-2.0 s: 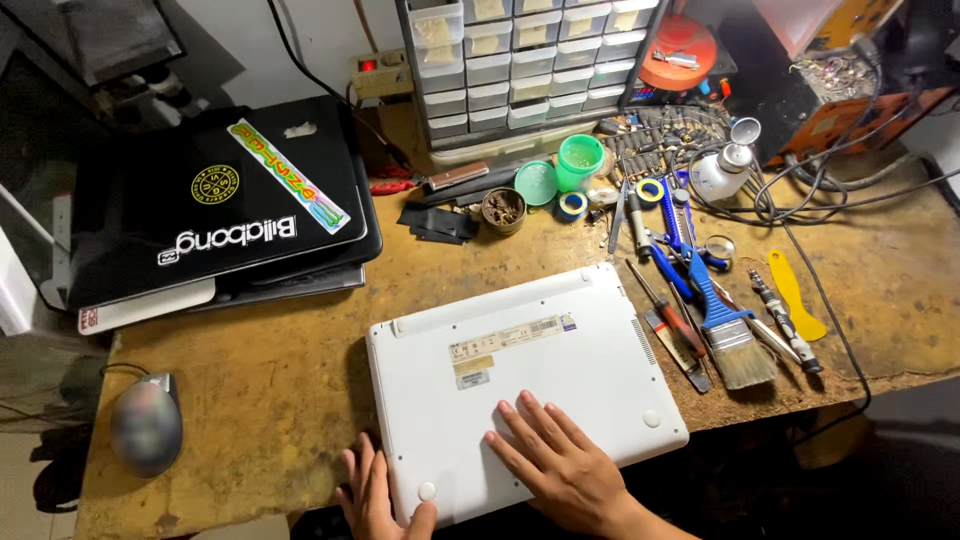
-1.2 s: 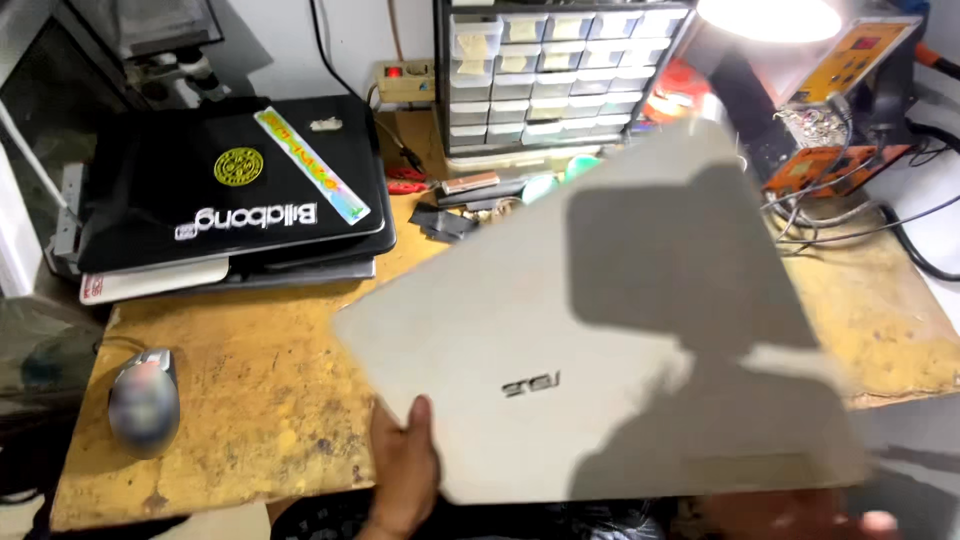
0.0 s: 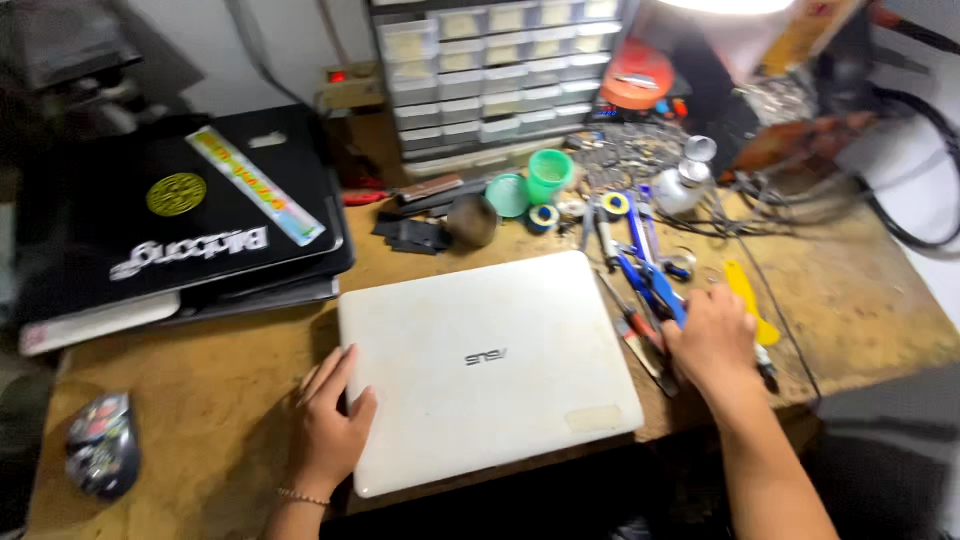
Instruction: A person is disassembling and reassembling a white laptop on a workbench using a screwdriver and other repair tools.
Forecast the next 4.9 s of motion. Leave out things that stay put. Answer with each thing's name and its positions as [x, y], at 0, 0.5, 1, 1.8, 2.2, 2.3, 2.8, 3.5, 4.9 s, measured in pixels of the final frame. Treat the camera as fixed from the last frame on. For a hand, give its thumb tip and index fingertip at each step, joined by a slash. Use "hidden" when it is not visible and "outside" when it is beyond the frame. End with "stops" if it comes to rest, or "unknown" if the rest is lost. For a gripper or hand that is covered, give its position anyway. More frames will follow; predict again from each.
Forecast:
white ASUS laptop: [487, 368] [487, 368] [487, 368] [487, 368] [487, 368] [487, 368] [500, 356] [479, 295] [484, 311]
blue-handled paintbrush: [682, 315] [518, 288] [533, 294] [671, 465] [662, 445] [669, 449] [676, 428] [682, 428] [624, 354]
left hand: [366, 391]/[352, 350] [341, 389]/[337, 352] [313, 392]/[302, 349] [413, 499]/[393, 402] [449, 488]/[429, 395] [451, 487]/[433, 402] [433, 433]/[418, 381] [386, 114]/[379, 123] [373, 443]/[360, 395]
right hand: [667, 321]/[688, 310] [516, 291]/[511, 272] [531, 313]/[518, 292] [650, 473]/[637, 462] [633, 438]/[643, 399] [627, 446]/[644, 402] [627, 421]/[637, 403] [637, 423]/[639, 417] [609, 347]/[616, 329]

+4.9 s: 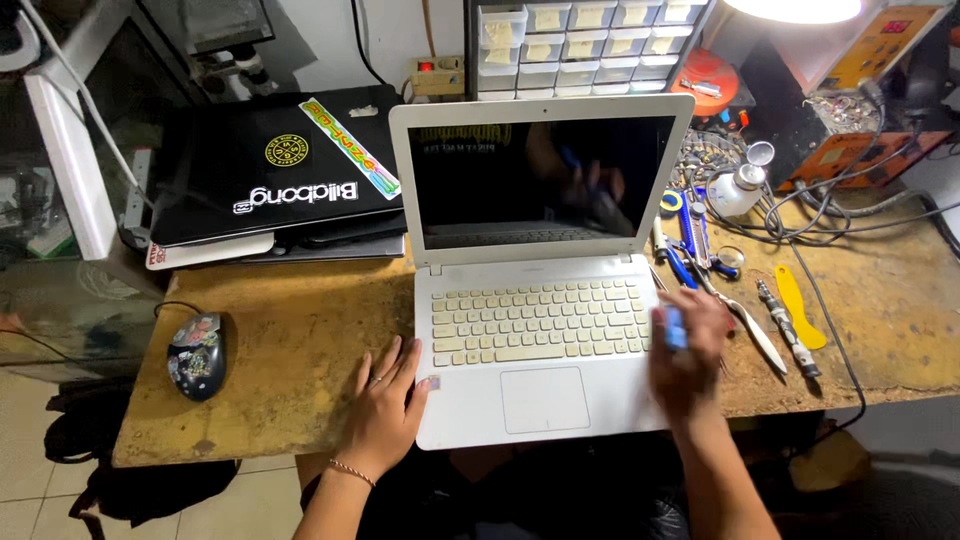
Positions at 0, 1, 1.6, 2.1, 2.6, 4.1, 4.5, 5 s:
white ASUS laptop: [537, 285] [537, 285] [537, 285] [537, 285] [537, 285] [549, 280] [552, 279] [551, 257]
blue-handled paintbrush: [672, 322] [513, 421] [494, 299] [657, 234] [661, 186] [702, 200] [704, 202] [844, 336]
left hand: [427, 385]/[420, 343] [397, 378]/[394, 340] [428, 291]/[412, 253] [456, 293]/[426, 242] [450, 295]/[422, 238] [446, 290]/[420, 239] [440, 292]/[418, 240] [505, 295]/[509, 270]
right hand: [656, 321]/[664, 309] [522, 419]/[505, 405] [473, 323]/[460, 315] [633, 235]/[629, 229] [627, 182]/[626, 177] [670, 200]/[685, 159] [669, 205]/[688, 170] [838, 289]/[833, 279]

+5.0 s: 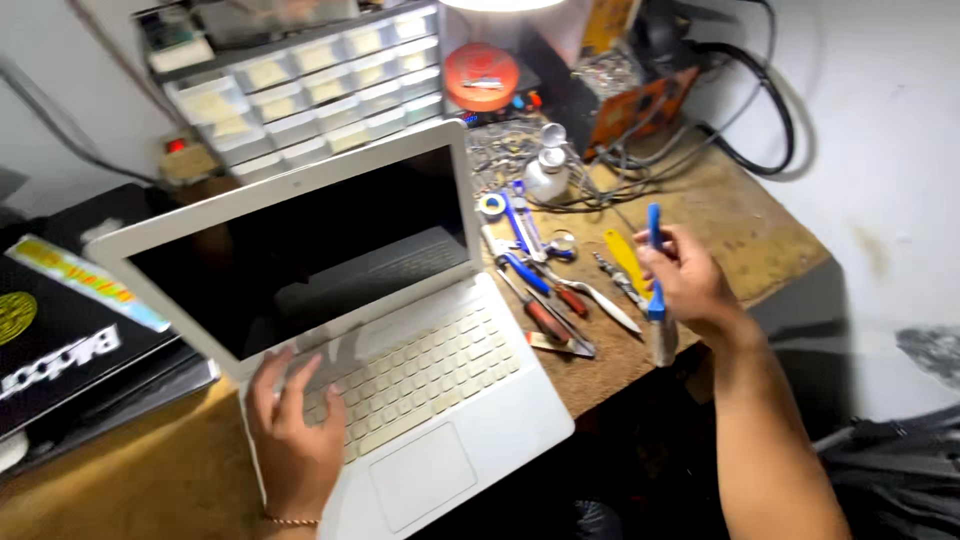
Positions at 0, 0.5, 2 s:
white ASUS laptop: [367, 337] [367, 337] [364, 363]
blue-handled paintbrush: [658, 293] [603, 270] [580, 310]
left hand: [334, 386]/[324, 359] [566, 443]/[564, 417] outside/[378, 510]
right hand: [641, 249]/[636, 239] [591, 268]/[600, 242] [330, 206]/[333, 188]

